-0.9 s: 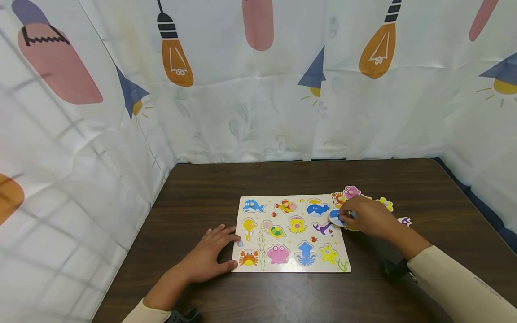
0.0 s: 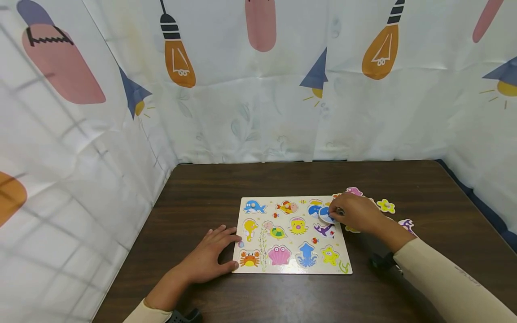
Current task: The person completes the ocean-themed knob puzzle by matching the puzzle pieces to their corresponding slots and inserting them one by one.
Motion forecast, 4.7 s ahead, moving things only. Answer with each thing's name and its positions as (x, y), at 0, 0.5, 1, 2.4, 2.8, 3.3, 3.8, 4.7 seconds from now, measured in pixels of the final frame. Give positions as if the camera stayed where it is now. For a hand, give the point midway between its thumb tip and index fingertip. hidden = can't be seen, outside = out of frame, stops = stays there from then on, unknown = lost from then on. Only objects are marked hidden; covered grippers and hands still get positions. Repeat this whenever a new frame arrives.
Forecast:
blue whale puzzle piece: (328, 214) (324, 212) (320, 211) stops
right hand: (324, 219) (319, 217) (316, 216) (311, 215) (311, 214) (311, 214) (318, 215) (339, 223)

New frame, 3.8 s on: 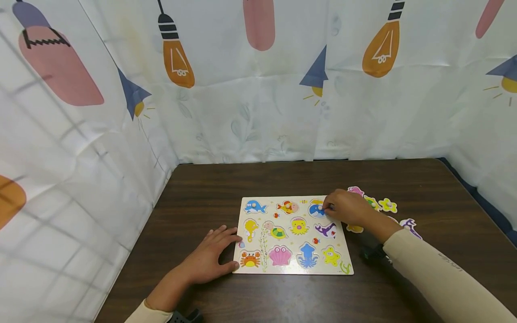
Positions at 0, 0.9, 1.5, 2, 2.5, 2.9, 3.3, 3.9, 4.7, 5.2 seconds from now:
yellow seahorse puzzle piece: (354, 227) (354, 227) (355, 228) (356, 231) (356, 234) (355, 232) (351, 228) (338, 225) (320, 225) (313, 226)
right hand: (319, 214) (340, 223) (348, 232) (349, 235) (351, 237) (349, 237) (345, 233) (331, 230) (314, 230) (305, 231)

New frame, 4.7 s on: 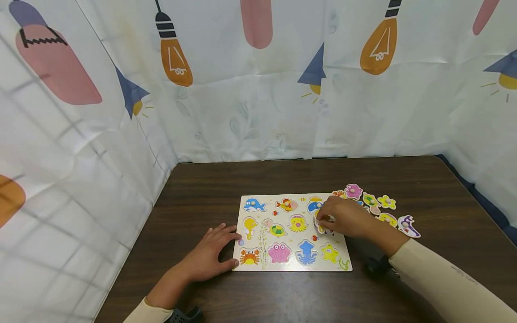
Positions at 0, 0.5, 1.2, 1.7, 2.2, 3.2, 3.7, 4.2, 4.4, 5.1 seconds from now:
yellow seahorse puzzle piece: (319, 223) (311, 223) (299, 223) (295, 223) (289, 223) (279, 225) (274, 226) (269, 227) (268, 228) (262, 229)
right hand: (313, 228) (304, 228) (292, 228) (287, 227) (281, 227) (270, 228) (265, 228) (260, 230) (258, 231) (252, 232)

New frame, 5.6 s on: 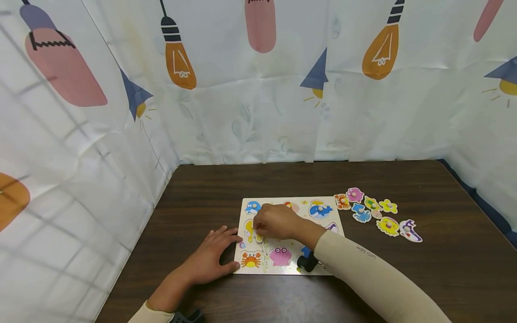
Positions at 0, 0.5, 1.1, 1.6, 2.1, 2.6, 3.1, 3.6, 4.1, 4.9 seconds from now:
right hand: (248, 234) (244, 234) (239, 235) (240, 234) (254, 234) (271, 234) (289, 232) (311, 225) (336, 216) (363, 210)

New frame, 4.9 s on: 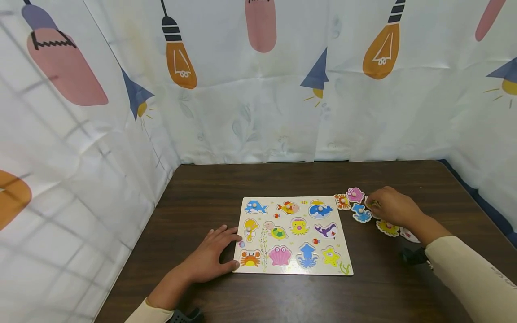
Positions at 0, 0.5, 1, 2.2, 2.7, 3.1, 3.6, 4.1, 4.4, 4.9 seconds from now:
green turtle puzzle piece: (373, 205) (375, 207) (375, 208) (354, 230) (354, 230) (350, 224) (337, 225) (323, 227) (319, 226) (310, 227)
right hand: (364, 210) (367, 212) (367, 211) (347, 235) (348, 237) (346, 232) (332, 232) (320, 233) (314, 233) (305, 233)

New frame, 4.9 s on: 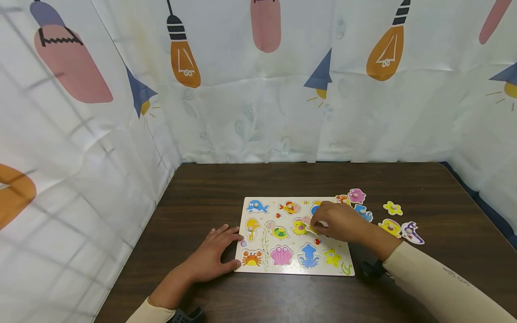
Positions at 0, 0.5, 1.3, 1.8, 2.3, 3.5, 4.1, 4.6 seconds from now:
green turtle puzzle piece: (313, 227) (305, 228) (296, 229) (290, 230) (286, 230) (277, 231) stops
right hand: (307, 233) (299, 233) (289, 235) (284, 235) (278, 235) (268, 236) (269, 236) (281, 237)

